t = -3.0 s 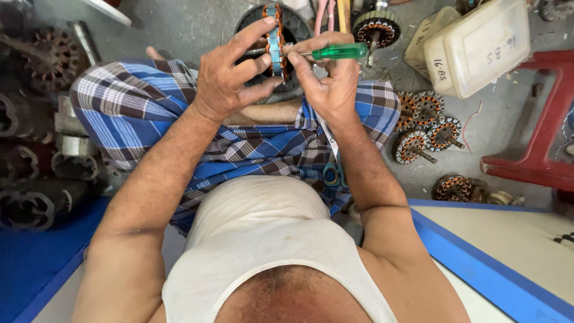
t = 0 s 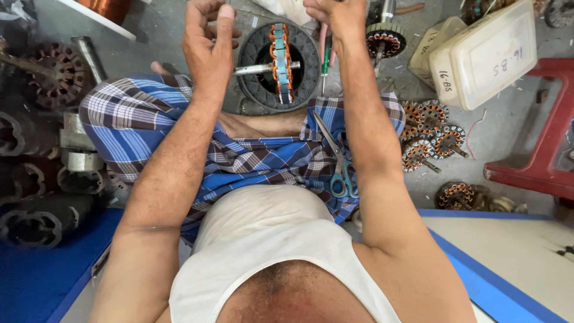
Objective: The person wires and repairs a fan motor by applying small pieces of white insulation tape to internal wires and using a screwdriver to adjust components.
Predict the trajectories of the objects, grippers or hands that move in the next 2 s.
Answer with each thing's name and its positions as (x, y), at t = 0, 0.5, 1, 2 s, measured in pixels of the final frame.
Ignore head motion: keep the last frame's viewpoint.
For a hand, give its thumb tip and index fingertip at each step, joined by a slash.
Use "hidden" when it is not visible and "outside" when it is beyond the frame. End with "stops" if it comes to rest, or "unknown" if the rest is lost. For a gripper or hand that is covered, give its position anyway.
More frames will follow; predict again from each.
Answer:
small piece of white insulation tape: hidden (314, 112) (311, 141) (332, 127)
left hand: (227, 11)/(223, 6) (307, 130)/(305, 107) (310, 145)/(310, 134) (332, 128)/(331, 116)
right hand: outside (323, 109)/(324, 101) (338, 192)/(347, 172) (311, 205)/(331, 150)

